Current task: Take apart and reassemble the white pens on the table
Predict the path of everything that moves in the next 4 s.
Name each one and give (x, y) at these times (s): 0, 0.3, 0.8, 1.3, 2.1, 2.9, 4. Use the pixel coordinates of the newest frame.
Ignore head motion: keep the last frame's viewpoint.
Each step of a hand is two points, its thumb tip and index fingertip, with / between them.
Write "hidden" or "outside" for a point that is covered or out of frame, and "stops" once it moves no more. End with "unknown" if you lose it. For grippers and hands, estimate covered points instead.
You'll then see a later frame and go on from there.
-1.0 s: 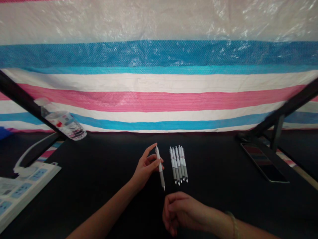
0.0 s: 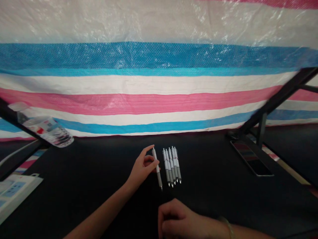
white pen with grey grip: (158, 169) (159, 162) stops
white pen with grey grip: (166, 167) (166, 167) (166, 167) (165, 169) (157, 177) (158, 178) (156, 180)
left hand: (160, 161)/(155, 146) (161, 156)/(161, 144) (156, 176)/(166, 172) (160, 178)/(165, 176) (155, 163)/(158, 161) (157, 167)/(159, 168) (157, 164)/(158, 165)
right hand: (162, 232)/(162, 238) (168, 206)/(165, 207) (166, 195)/(164, 189) (164, 195)/(164, 197) (168, 205)/(167, 204) (160, 199)/(165, 218) (161, 196)/(158, 201)

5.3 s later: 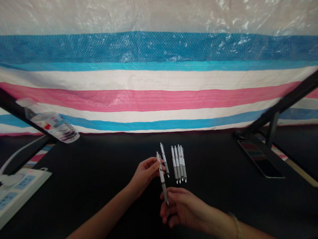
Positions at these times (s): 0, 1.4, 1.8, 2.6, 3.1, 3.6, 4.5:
left hand: (162, 162)/(163, 163) (159, 159)/(159, 160) (151, 153)/(151, 153) (162, 163)/(160, 166) (162, 163)/(160, 166) (161, 162)/(159, 164) (159, 160)/(157, 161)
right hand: (167, 196)/(163, 199) (167, 216)/(168, 207) (167, 222)/(168, 210) (165, 208)/(169, 202) (168, 191)/(162, 204) (170, 187)/(161, 201) (169, 185)/(165, 198)

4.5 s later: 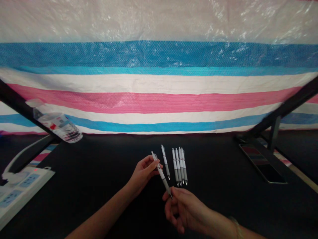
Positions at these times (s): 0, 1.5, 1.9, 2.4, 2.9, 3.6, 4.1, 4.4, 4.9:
white pen with grey grip: (162, 175) (157, 175) (157, 173) (157, 173) (161, 161) stops
white pen with grey grip: (175, 167) (175, 167) (175, 167) (175, 167) (175, 167) (176, 166) (187, 173) (178, 173) (160, 185)
left hand: (160, 161)/(158, 163) (157, 159)/(153, 152) (157, 158)/(152, 150) (157, 157)/(153, 150) (164, 150)/(160, 142) (161, 172)/(160, 168) (156, 171)/(157, 167) (161, 172)/(160, 163) (156, 167)/(158, 168)
right hand: (170, 187)/(166, 200) (170, 206)/(161, 201) (171, 210)/(161, 203) (172, 211)/(162, 203) (172, 216)/(167, 212) (173, 190)/(171, 191) (194, 181)/(189, 177) (201, 179)/(202, 182) (170, 203)/(158, 205)

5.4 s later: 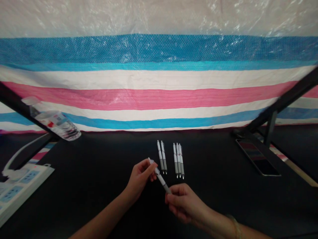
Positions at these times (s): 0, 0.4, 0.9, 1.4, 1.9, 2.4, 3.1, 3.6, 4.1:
white pen with grey grip: (160, 177) (160, 178) (159, 179) (159, 179) (159, 179) (159, 178) (154, 176) (153, 173) (156, 177)
left hand: (158, 164)/(156, 169) (157, 162)/(156, 166) (156, 162)/(156, 166) (156, 162)/(156, 166) (156, 162)/(156, 166) (155, 162)/(155, 165) (145, 153)/(147, 156) (141, 151)/(143, 154) (150, 159)/(151, 163)
right hand: (163, 196)/(166, 204) (166, 187)/(160, 197) (165, 189)/(162, 197) (165, 188)/(163, 194) (165, 191)/(162, 195) (165, 191)/(164, 194) (163, 203)/(166, 202) (163, 202)/(166, 201) (163, 202)/(167, 198)

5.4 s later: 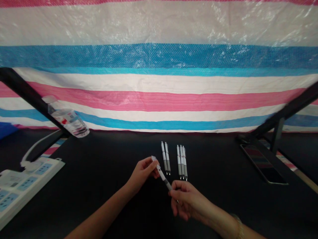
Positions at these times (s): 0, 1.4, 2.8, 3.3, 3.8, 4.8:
white pen with grey grip: (163, 178) (163, 174) (162, 171) (159, 170) (161, 177) (159, 177)
left hand: (159, 161)/(158, 166) (159, 162)/(158, 165) (158, 164)/(158, 167) (160, 164)/(161, 157) (162, 166)/(157, 154) (160, 165)/(156, 151)
right hand: (169, 189)/(172, 193) (171, 182)/(167, 188) (174, 178)/(177, 197) (173, 179)/(164, 189) (170, 184)/(168, 192) (170, 187)/(173, 193)

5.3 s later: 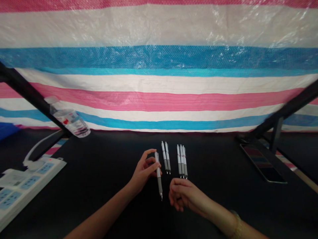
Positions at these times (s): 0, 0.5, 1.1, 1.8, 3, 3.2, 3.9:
white pen with grey grip: (159, 176) (158, 173) (158, 174) (159, 168) (163, 157) stops
left hand: (160, 163)/(156, 152) (159, 162)/(155, 150) (159, 161)/(155, 150) (158, 158)/(153, 147) (163, 174)/(164, 166) (162, 175)/(165, 169) (161, 176)/(164, 172)
right hand: (170, 187)/(172, 192) (170, 186)/(173, 192) (170, 186)/(172, 192) (170, 187)/(173, 192) (178, 181)/(172, 176) (176, 181)/(173, 177) (173, 184)/(174, 186)

